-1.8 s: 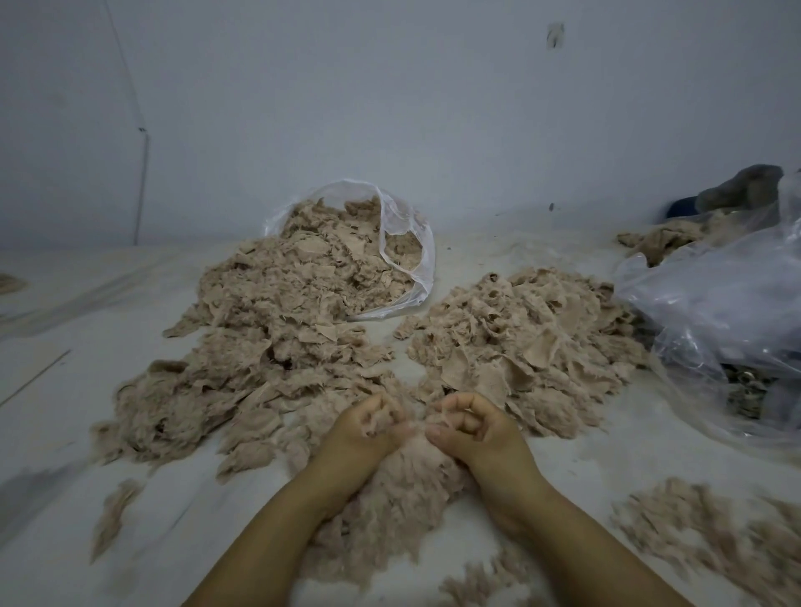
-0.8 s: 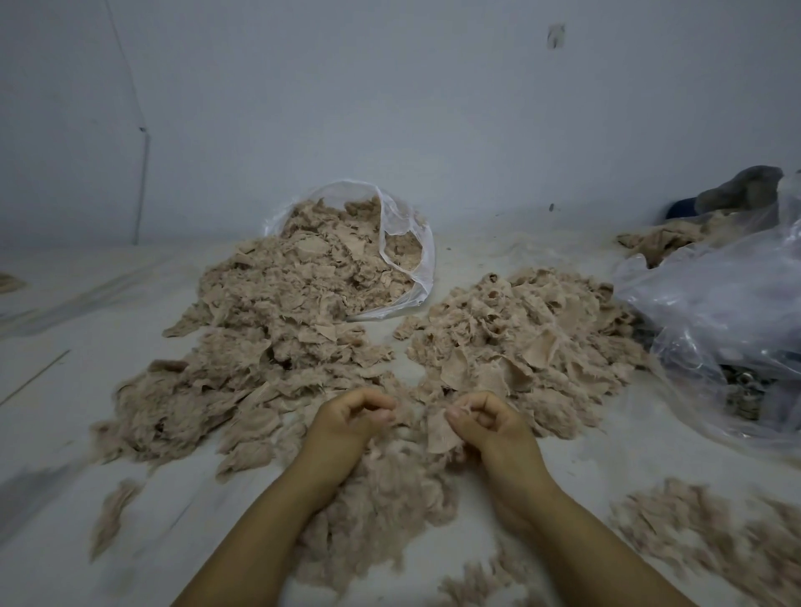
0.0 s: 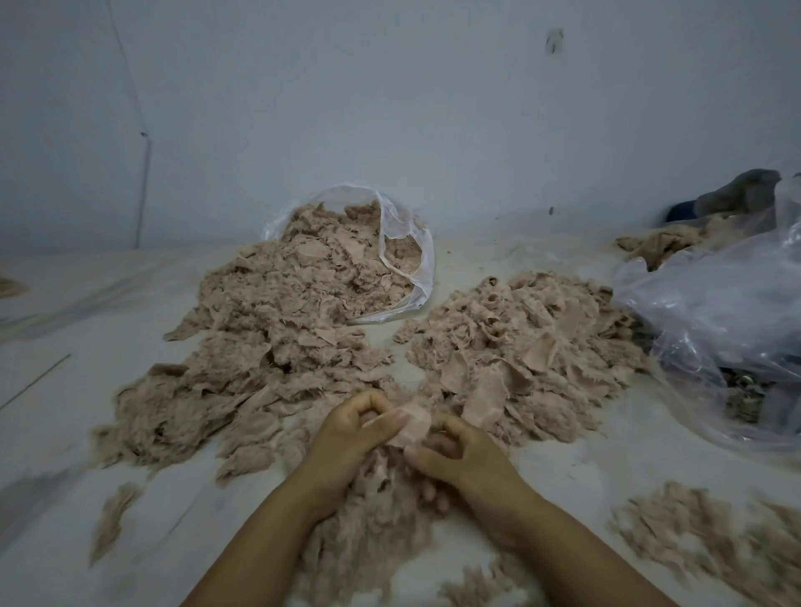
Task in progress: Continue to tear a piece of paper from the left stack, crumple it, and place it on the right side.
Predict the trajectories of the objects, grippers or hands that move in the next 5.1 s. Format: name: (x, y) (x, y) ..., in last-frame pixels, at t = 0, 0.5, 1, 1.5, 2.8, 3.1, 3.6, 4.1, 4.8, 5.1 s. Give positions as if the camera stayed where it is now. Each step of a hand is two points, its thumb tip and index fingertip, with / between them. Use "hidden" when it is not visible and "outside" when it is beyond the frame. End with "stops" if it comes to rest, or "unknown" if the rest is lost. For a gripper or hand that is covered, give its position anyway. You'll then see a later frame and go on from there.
fluffy beige scrap clump: (369, 526) (377, 521) (363, 531) (357, 533) (353, 547) (353, 550) (340, 553) (343, 562) (349, 549) (355, 546)
beige paper scrap: (409, 426) (426, 410) (495, 367) stops
beige paper scrap: hidden hidden hidden hidden (425, 463) (426, 455) (410, 440) (439, 436) (527, 367) (527, 367)
beige paper scrap: hidden hidden hidden (415, 504) (390, 512) (384, 521) (369, 504) (377, 524) (400, 469) (418, 460)
left hand: (407, 418)/(393, 429) (397, 413)/(393, 406) (422, 453)/(415, 433) (427, 458)/(424, 413) (421, 444)/(423, 463) (429, 459)/(426, 471) (412, 446)/(406, 458) (429, 473)/(430, 480) (398, 406)/(399, 428) (389, 402)/(396, 420)
right hand: (400, 451)/(412, 448) (441, 411)/(451, 429) (414, 469)/(413, 471) (423, 447)/(425, 453) (422, 431)/(424, 446) (409, 435)/(414, 432) (450, 400)/(459, 440) (438, 412)/(447, 436) (430, 416)/(418, 429) (420, 439)/(430, 451)

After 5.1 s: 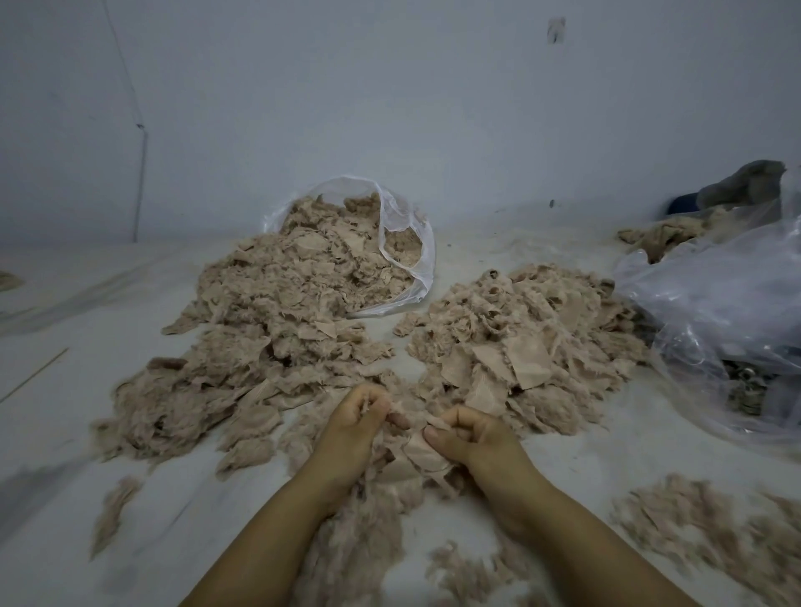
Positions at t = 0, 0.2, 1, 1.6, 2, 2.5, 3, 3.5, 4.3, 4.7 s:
fluffy beige scrap clump: (357, 536) (356, 539) (361, 539) (359, 536) (369, 514) (377, 523) (379, 523) (367, 512) stops
beige paper scrap: (419, 451) (422, 453) (430, 435) (433, 424) (500, 351) stops
beige paper scrap: hidden hidden hidden hidden hidden (417, 436) (436, 439) (459, 418) (480, 394) (480, 394)
left hand: (389, 393)/(396, 411) (415, 406)/(426, 416) (432, 433)/(441, 434) (439, 440)/(442, 453) (406, 403)/(411, 406) (425, 421)/(423, 431) (436, 450)/(431, 465) (403, 431)/(400, 433) (408, 413)/(404, 427) (405, 417)/(406, 428)
right hand: (421, 430)/(430, 442) (415, 433)/(433, 452) (434, 412)/(441, 420) (431, 413)/(441, 421) (438, 402)/(427, 411) (424, 420)/(426, 429) (446, 405)/(450, 422) (450, 402)/(451, 417) (401, 453)/(453, 462) (409, 449)/(430, 452)

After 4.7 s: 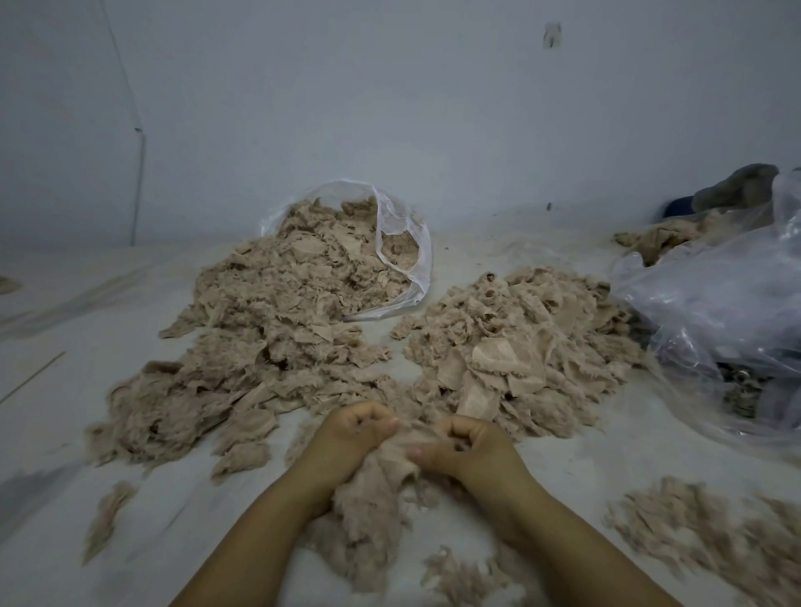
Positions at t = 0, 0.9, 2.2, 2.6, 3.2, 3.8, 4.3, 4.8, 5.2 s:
fluffy beige scrap clump: (367, 516) (348, 500) (302, 538) (312, 524) (355, 512) (377, 506) (392, 493) (420, 466) (424, 470)
beige paper scrap: (405, 451) (452, 436) hidden hidden hidden hidden hidden hidden hidden
left hand: (401, 421)/(402, 433) (362, 400)/(360, 424) (307, 435)/(300, 452) (309, 429)/(301, 450) (351, 412)/(354, 427) (379, 453)/(372, 436) (373, 392)/(382, 389) (454, 465)/(435, 403) (425, 424)/(411, 445)
right hand: (404, 454)/(425, 456) (438, 406)/(451, 403) (430, 406)/(403, 367) (432, 413)/(414, 399) (457, 513)/(441, 522) (430, 450)/(429, 478) (416, 476)/(424, 470) (441, 421)/(458, 432) (426, 456)/(434, 424)

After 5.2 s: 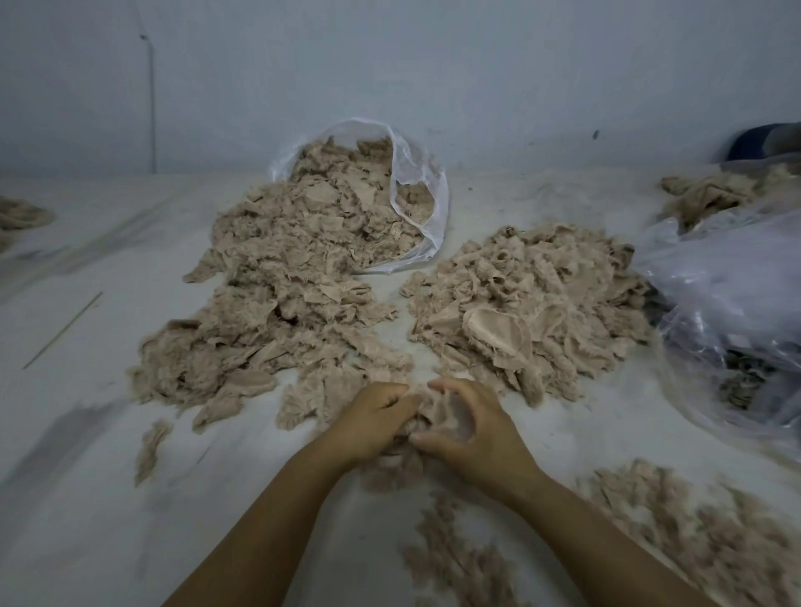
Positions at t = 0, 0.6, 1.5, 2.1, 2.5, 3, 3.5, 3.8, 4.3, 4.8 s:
fluffy beige scrap clump: (411, 438) (413, 448) (420, 450) (404, 447) (406, 448) (405, 448) (403, 438) (404, 458) (354, 431) (380, 450)
beige paper scrap: hidden (416, 411) (424, 408) (443, 425) (453, 407) (430, 387) (419, 396) (448, 396) (441, 396) (414, 391)
left hand: (417, 395)/(400, 417) (407, 376)/(408, 394) (425, 365)/(418, 387) (442, 407)/(442, 407) (454, 385)/(451, 380) (420, 348)/(431, 370) (410, 335)/(412, 359) (452, 356)/(448, 384) (429, 345)/(432, 375) (410, 347)/(407, 373)
right hand: (413, 428)/(424, 398) (438, 387)/(441, 405) (425, 400)/(438, 412) (448, 392)/(447, 391) (449, 387)/(469, 406) (451, 379)/(442, 410) (436, 436)/(447, 444) (451, 384)/(450, 396) (440, 380)/(446, 415) (449, 431)/(482, 473)

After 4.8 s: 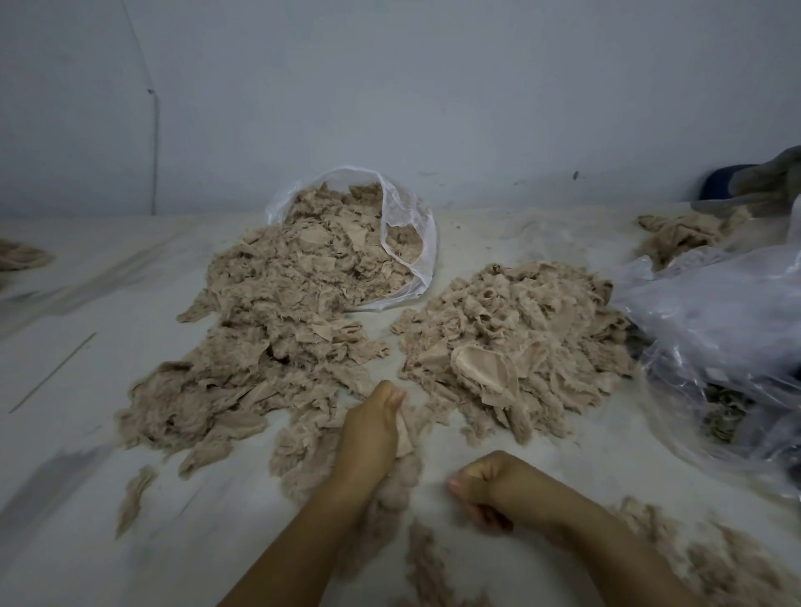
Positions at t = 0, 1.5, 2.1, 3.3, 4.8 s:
beige paper scrap: (403, 432) (475, 328) stops
beige paper scrap: hidden (442, 425) (437, 457) (452, 468) (452, 463)
left hand: (399, 387)/(396, 413) (451, 460)/(416, 461) (443, 416)/(447, 433) (410, 430)/(436, 422) (437, 425)/(450, 455)
right hand: (438, 474)/(471, 517) (450, 426)/(432, 418) (417, 468)/(442, 440) (456, 437)/(451, 441) (461, 426)/(474, 454)

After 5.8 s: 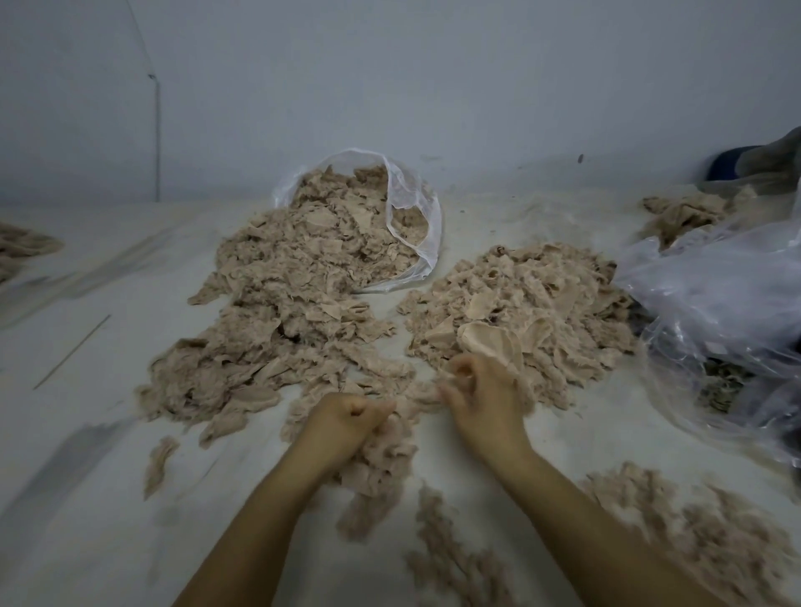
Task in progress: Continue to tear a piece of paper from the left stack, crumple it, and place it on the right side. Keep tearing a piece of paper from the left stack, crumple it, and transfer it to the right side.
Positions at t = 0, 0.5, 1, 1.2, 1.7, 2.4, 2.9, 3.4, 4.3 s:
beige paper scrap: (386, 448) (389, 443) (396, 442) (397, 438) (417, 413) (423, 405) (418, 406) (420, 417) (441, 396)
left hand: (396, 395)/(380, 437) (399, 433)/(396, 383) (408, 412)/(403, 425) (393, 404)/(373, 424) (423, 392)/(423, 395) (413, 387)/(421, 405) (419, 383)/(433, 400) (407, 372)/(410, 399) (439, 396)/(436, 404)
right hand: (435, 382)/(443, 366) (404, 422)/(405, 421) (416, 405)/(417, 414) (410, 406)/(412, 408) (416, 393)/(410, 391) (430, 395)/(418, 412) (413, 409)/(421, 386) (451, 405)/(435, 420) (455, 373)/(453, 392)

